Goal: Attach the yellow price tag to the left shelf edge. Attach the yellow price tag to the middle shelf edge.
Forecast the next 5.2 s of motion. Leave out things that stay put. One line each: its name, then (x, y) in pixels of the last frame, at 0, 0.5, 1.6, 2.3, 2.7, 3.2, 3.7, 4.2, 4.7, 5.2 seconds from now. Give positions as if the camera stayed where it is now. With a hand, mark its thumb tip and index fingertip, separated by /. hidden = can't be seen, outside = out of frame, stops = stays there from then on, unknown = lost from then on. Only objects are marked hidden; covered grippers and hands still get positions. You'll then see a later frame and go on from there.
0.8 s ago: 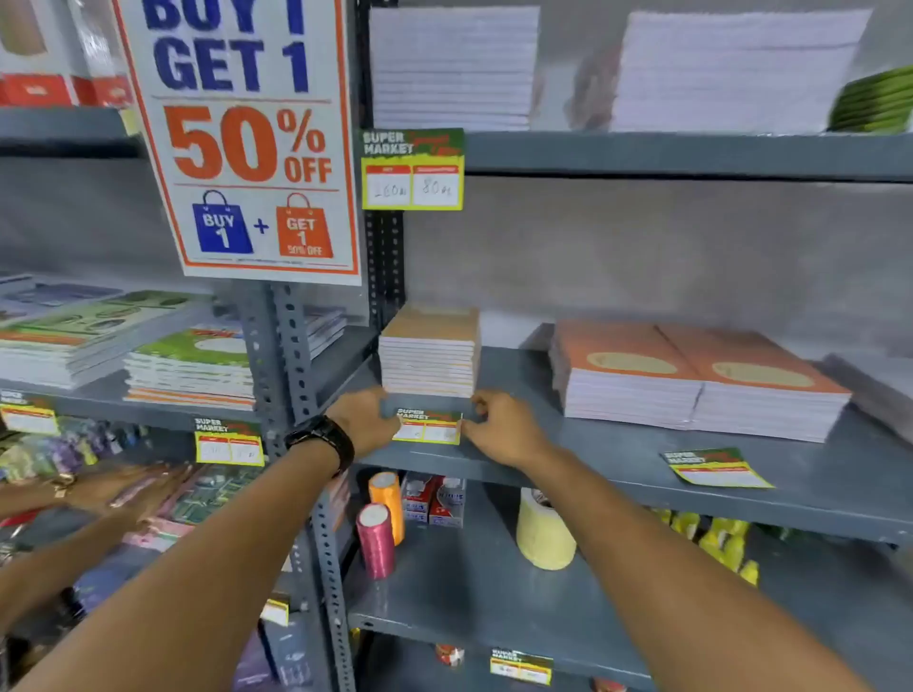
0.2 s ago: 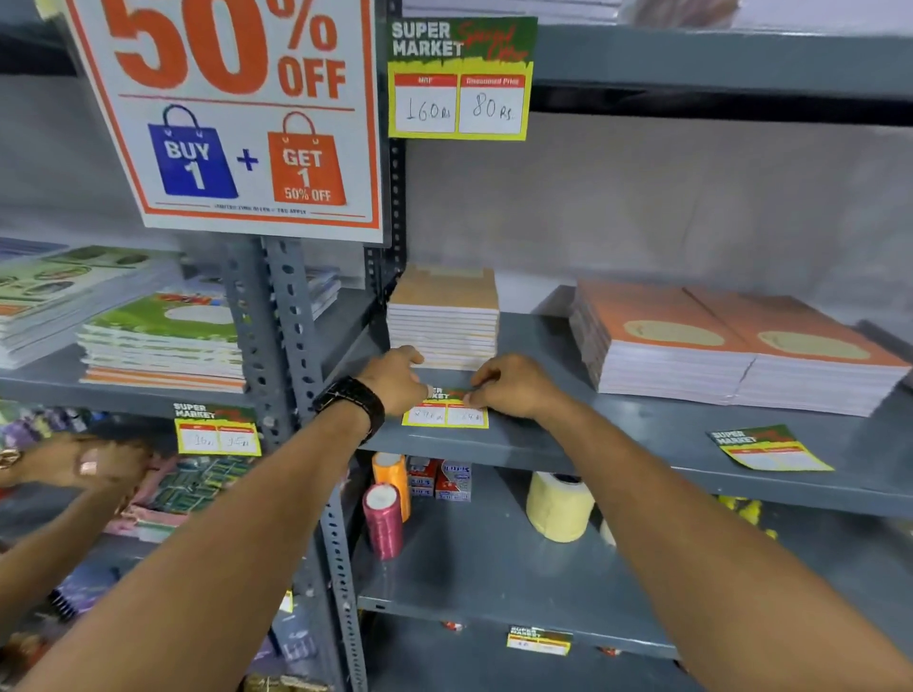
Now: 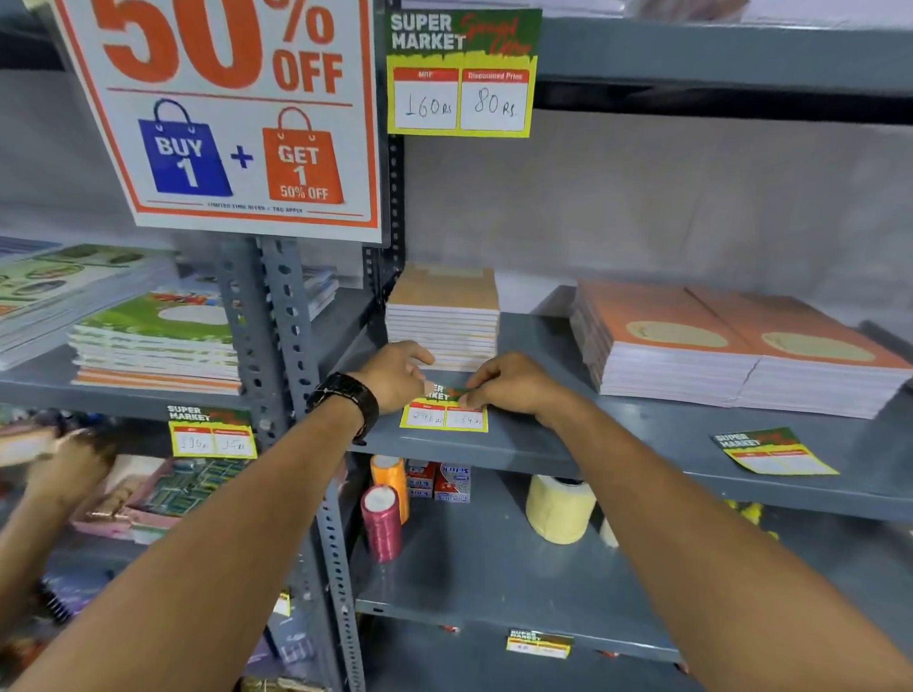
yellow and green price tag: (444, 410) (445, 435) (436, 466) stops
yellow and green price tag: (773, 452) (773, 452) (773, 452) (773, 452) (773, 452) (773, 452) (776, 451) (814, 457) (820, 509) (800, 509)
left hand: (429, 388)/(431, 366) (429, 415)/(421, 382) (416, 448)/(412, 436) (463, 524)/(442, 459) (452, 536)/(444, 463) (605, 480)/(609, 451) (775, 449)/(727, 411) (810, 431)/(801, 427) (812, 490)/(806, 480) (791, 494)/(789, 486)
right hand: (460, 407)/(468, 397) (471, 422)/(467, 406) (467, 458)/(476, 464) (469, 460)/(487, 448) (470, 458)/(487, 446) (630, 449)/(635, 444) (789, 447)/(777, 418) (820, 447)/(814, 435) (837, 503)/(836, 501) (827, 506)/(828, 505)

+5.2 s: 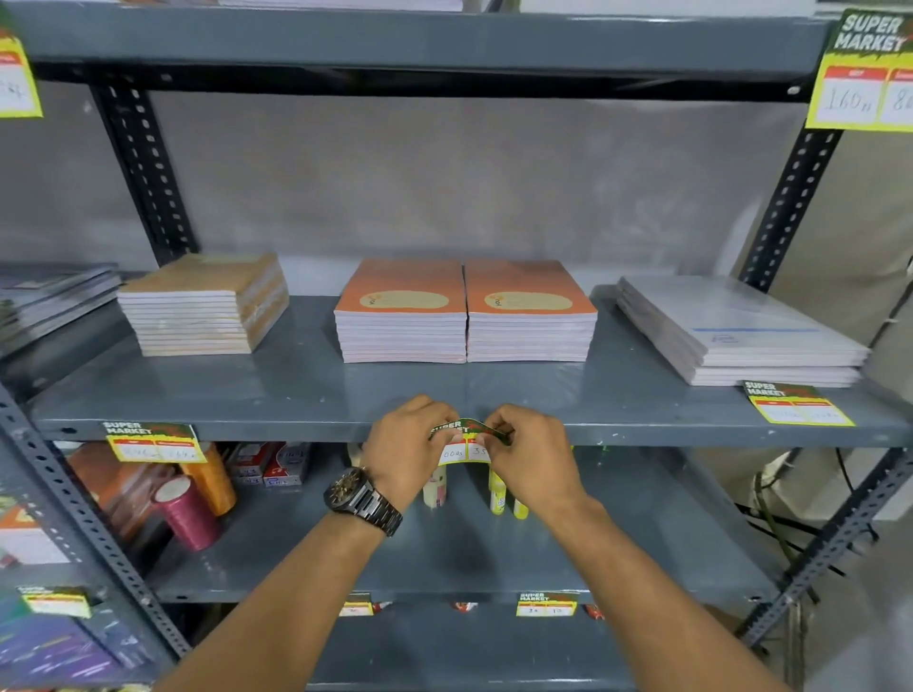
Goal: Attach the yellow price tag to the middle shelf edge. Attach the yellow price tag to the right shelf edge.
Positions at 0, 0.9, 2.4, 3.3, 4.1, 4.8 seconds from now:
yellow and green price tag: (796, 404) (796, 404) (766, 403) (781, 447) (768, 447) (756, 445)
left hand: (457, 430)/(455, 423) (448, 430)/(442, 407) (757, 399)/(723, 383) (810, 439)/(813, 431) (795, 433)/(782, 427) (786, 440)/(770, 421)
right hand: (486, 437)/(487, 436) (458, 440)/(490, 418) (822, 396)/(829, 386) (837, 439)/(836, 432) (822, 438)/(849, 431) (806, 509)/(794, 442)

